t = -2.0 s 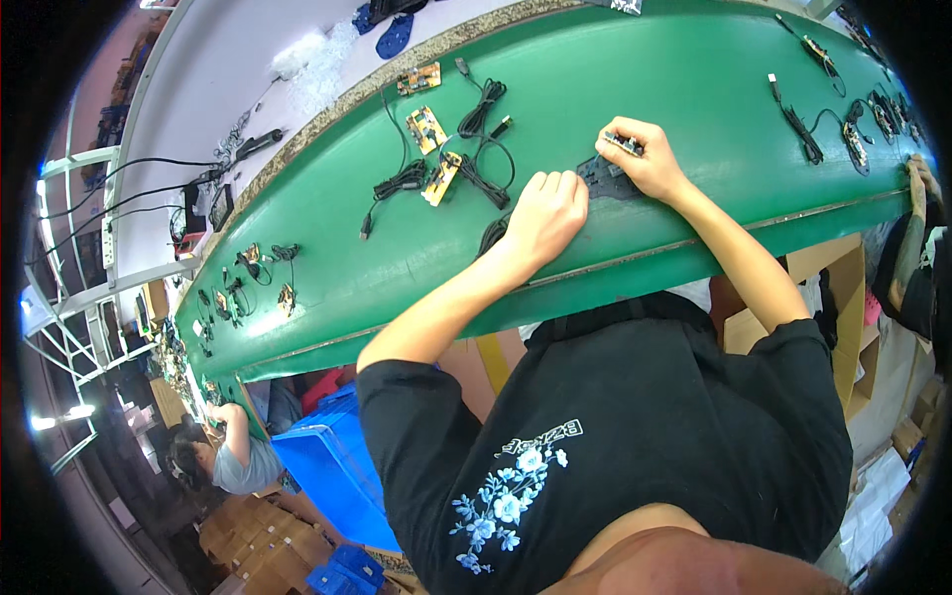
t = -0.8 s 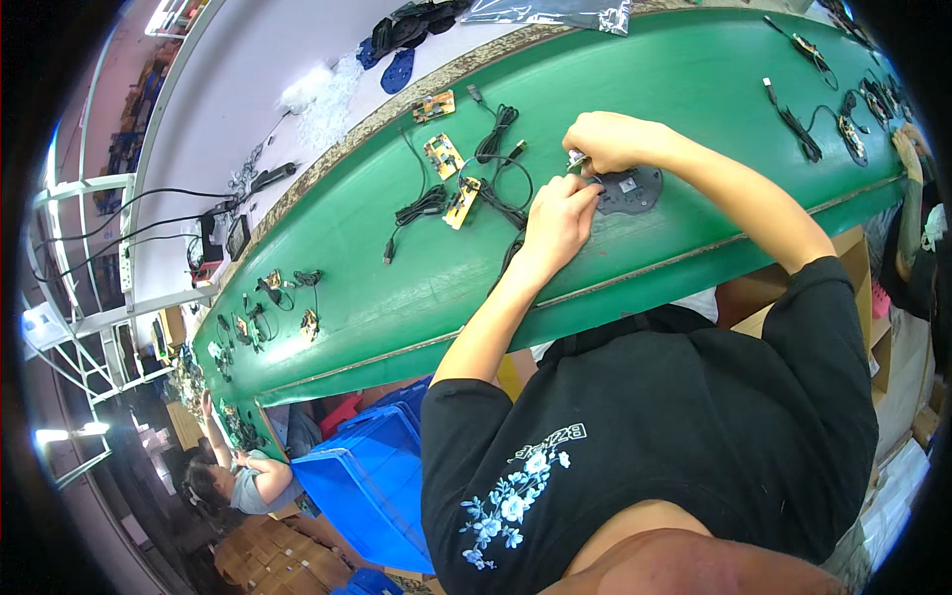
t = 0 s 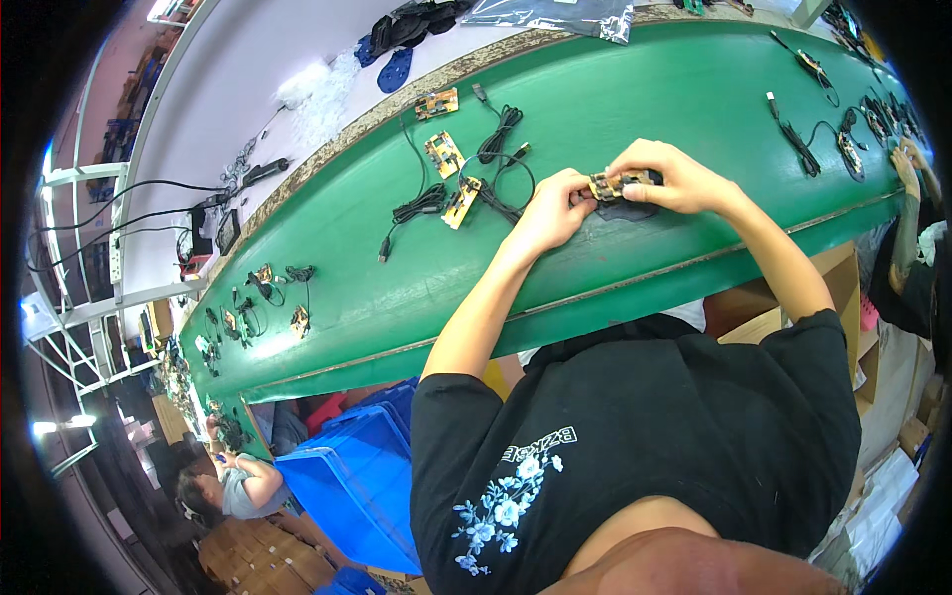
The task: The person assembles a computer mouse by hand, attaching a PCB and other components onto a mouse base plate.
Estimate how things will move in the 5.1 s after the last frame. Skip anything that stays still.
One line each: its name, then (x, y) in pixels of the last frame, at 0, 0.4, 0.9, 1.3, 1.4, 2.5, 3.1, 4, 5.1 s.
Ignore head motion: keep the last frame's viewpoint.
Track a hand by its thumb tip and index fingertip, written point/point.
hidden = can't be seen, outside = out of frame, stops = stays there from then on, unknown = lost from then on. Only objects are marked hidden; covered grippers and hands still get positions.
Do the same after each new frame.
black mouse base plate: (625, 204) (629, 208) (629, 213) (639, 210) (637, 212) (639, 210) (633, 210) (818, 172) (818, 172)
mouse circuit board with USB cable: (617, 184) (619, 195) (615, 200) (630, 197) (628, 199) (627, 200) (627, 204) (812, 164) (812, 164)
left hand: (593, 205)/(597, 186) (594, 206)/(602, 183) (613, 220)/(608, 187) (617, 223)/(609, 196) (617, 222)/(609, 196) (612, 228)/(606, 196) (614, 231)/(607, 191) (405, 168)/(380, 155) (516, 307)/(497, 250)
right hand: (628, 195)/(614, 179) (640, 212)/(629, 195) (636, 211)/(623, 193) (654, 202)/(637, 180) (654, 201)/(637, 180) (643, 198)/(638, 176) (640, 217)/(627, 178) (455, 12)/(435, 10) (445, 134)/(434, 118)

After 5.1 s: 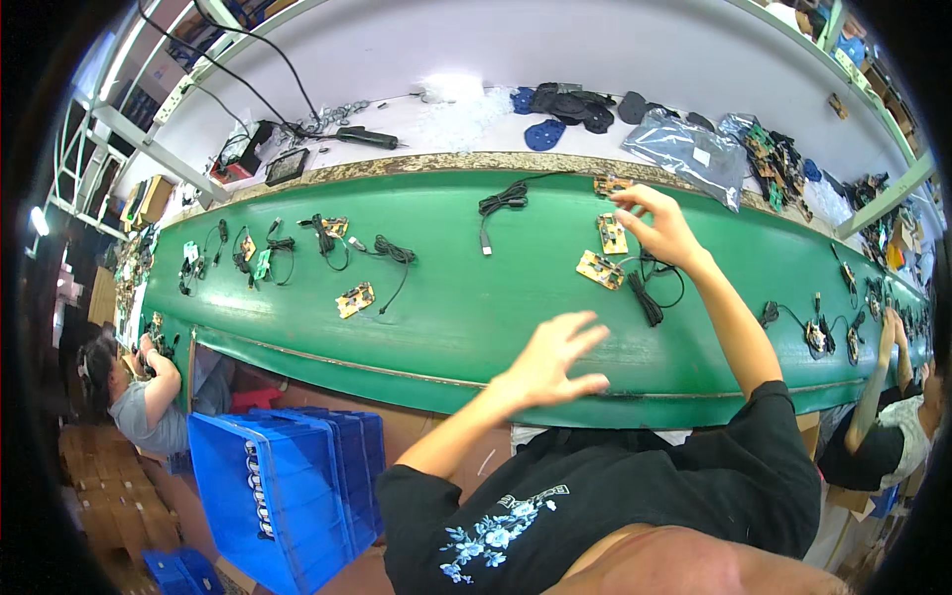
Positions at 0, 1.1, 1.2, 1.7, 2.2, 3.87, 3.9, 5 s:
black mouse base plate: hidden (623, 370) hidden hidden hidden (633, 352) stops
left hand: (601, 384)/(604, 329) (627, 377)/(639, 357) (630, 365)/(642, 347) (643, 366)/(651, 337) (633, 367)/(643, 349) (596, 343)/(600, 303) (597, 340)/(601, 302) (576, 302)/(573, 271)
right hand: (616, 215)/(611, 197) (459, 169)/(459, 165) (446, 178)/(446, 172) (455, 171)/(449, 170) (485, 176)/(491, 168) (638, 337)/(640, 330) (646, 325)/(648, 316) unknown

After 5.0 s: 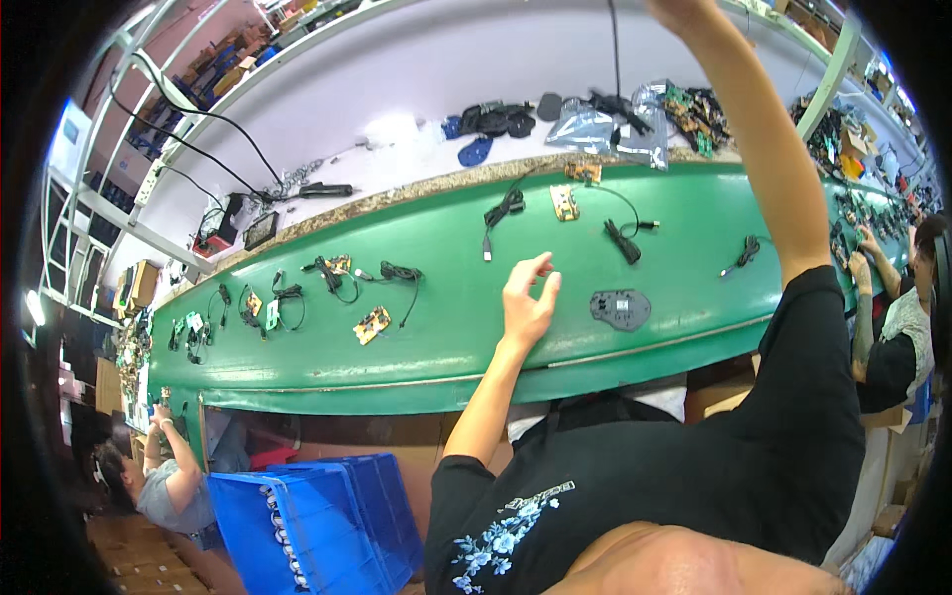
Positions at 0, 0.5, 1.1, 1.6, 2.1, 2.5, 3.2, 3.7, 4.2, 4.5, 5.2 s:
mouse circuit board with USB cable: hidden (531, 258) (617, 351) (653, 293) (642, 282) (621, 278) (618, 277) (620, 277) (606, 280) (597, 283) (620, 300)
left hand: (562, 277)/(553, 252) (526, 247)/(512, 217) (578, 309)/(581, 297) (593, 308)/(592, 303) (596, 312)/(601, 305) (582, 328)/(586, 315) (582, 326)/(584, 317) (585, 329)/(588, 311) (590, 316)/(597, 306) (593, 314)/(599, 302) (594, 317)/(603, 299)
right hand: outside (534, 213)/(529, 201) (617, 375)/(594, 347) (630, 307)/(628, 300) (621, 285)/(623, 271) (599, 287)/(600, 267) (595, 288)/(597, 267) (599, 286)/(599, 270) (610, 287)/(603, 279) (603, 291)/(596, 281) (629, 322)/(621, 304)

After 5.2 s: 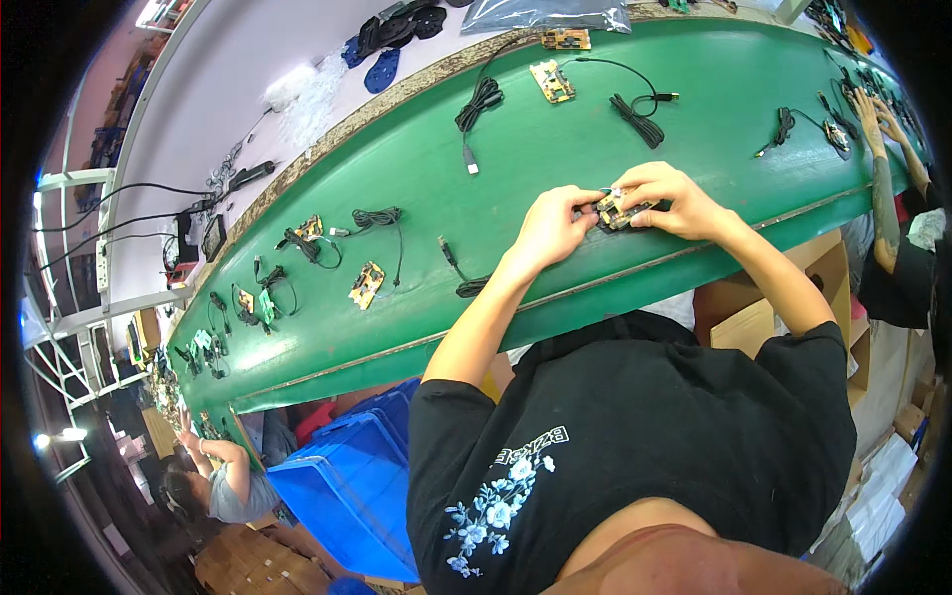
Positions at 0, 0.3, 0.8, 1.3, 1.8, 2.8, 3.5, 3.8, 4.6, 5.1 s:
black mouse base plate: (628, 217) (619, 218) (588, 239) (592, 240) (593, 236) (781, 173) (807, 177) stops
mouse circuit board with USB cable: (622, 208) (611, 209) (579, 228) (582, 229) (581, 227) (773, 167) (803, 168) stops
black mouse base plate: hidden hidden hidden hidden hidden hidden (429, 45) (438, 173) (491, 201) (541, 231)
left hand: (594, 219)/(601, 196) (599, 226)/(600, 197) (565, 250)/(559, 222) (568, 253)/(564, 226) (566, 250)/(562, 223) (465, 251)/(448, 231) (437, 195)/(424, 180) (475, 206)/(438, 174) (494, 229)/(471, 188) (530, 259)/(524, 215)
right hand: (636, 224)/(623, 204) (633, 226)/(622, 209) (597, 237)/(581, 210) (608, 239)/(590, 216) (596, 224)/(592, 210) (771, 166)/(770, 142) (427, 50)/(422, 41) (377, 141)/(373, 139) (357, 121)/(360, 111) (601, 197)/(588, 181)

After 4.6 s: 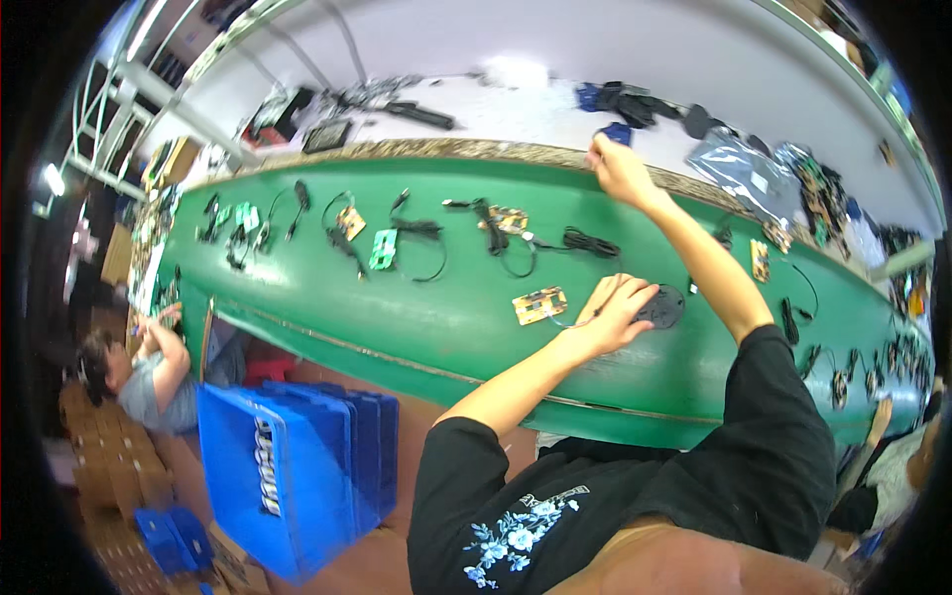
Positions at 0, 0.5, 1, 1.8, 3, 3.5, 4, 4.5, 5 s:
black mouse base plate: (659, 306) (682, 350) (682, 353) (688, 354) (705, 357) (696, 361) (696, 365) stops
mouse circuit board with USB cable: (760, 260) (760, 260) (760, 260) (761, 251) (726, 410) (726, 334) (727, 343) (728, 348) (701, 330)
small clear plastic lens: hidden (728, 335) (700, 348) (696, 355) (708, 355) (700, 357) stops
left hand: (647, 329)/(657, 288) (660, 367)/(678, 332) (667, 368)/(681, 330) (669, 369)/(687, 332) (652, 379)/(653, 369) (662, 348)/(664, 341) (658, 361)/(667, 353) (661, 368)/(673, 356) (669, 357)/(678, 353)
right hand: (589, 162)/(594, 156) (726, 348)/(725, 332) (695, 353)/(696, 345) (745, 251)/(757, 235) (714, 408)/(709, 396) (698, 324)/(707, 307) (697, 332)/(708, 315) (698, 336)/(705, 328) (688, 330)/(691, 320)

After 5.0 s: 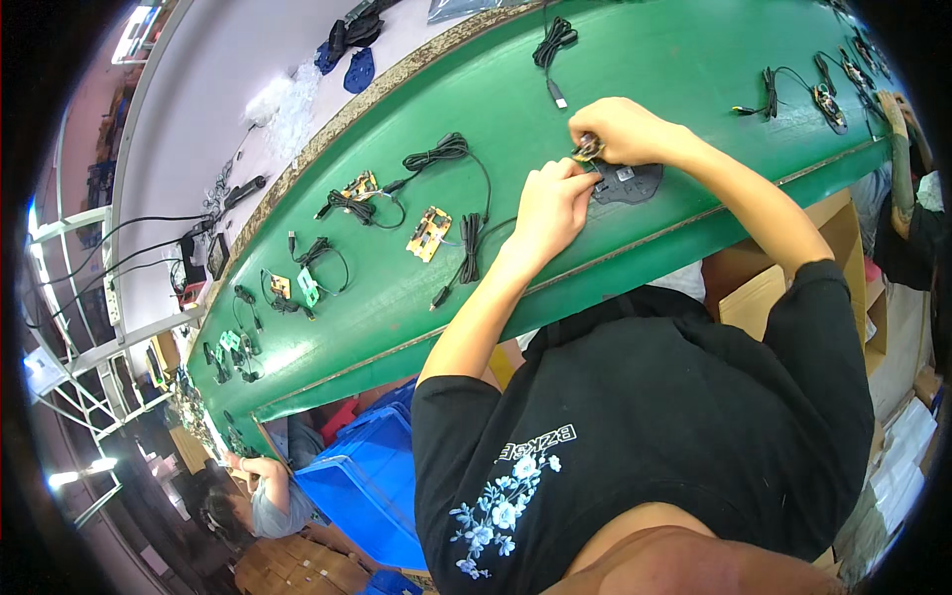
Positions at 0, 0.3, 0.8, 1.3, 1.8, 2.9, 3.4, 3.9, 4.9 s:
black mouse base plate: (626, 181) (628, 183) (629, 180) (634, 186) (638, 182) (645, 182) (647, 182) (642, 181) (653, 183)
mouse circuit board with USB cable: (588, 147) (586, 149) (623, 171) (618, 172) (625, 170) (635, 171) (639, 168) (633, 169) (646, 171)
left hand: (590, 189)/(597, 179) (589, 186)/(598, 164) (590, 187)/(599, 163) (615, 198)/(611, 168) (620, 198)/(605, 170) (616, 198)/(606, 180) (622, 202)/(616, 169) (622, 201)/(613, 164) (627, 195)/(617, 172)
right hand: (595, 149)/(589, 138) (595, 151)/(585, 136) (637, 189)/(627, 171) (640, 199)/(624, 177) (655, 177)/(636, 156) (646, 160)/(627, 135) (658, 189)/(646, 160) (661, 186)/(649, 163) (638, 153)/(628, 144)

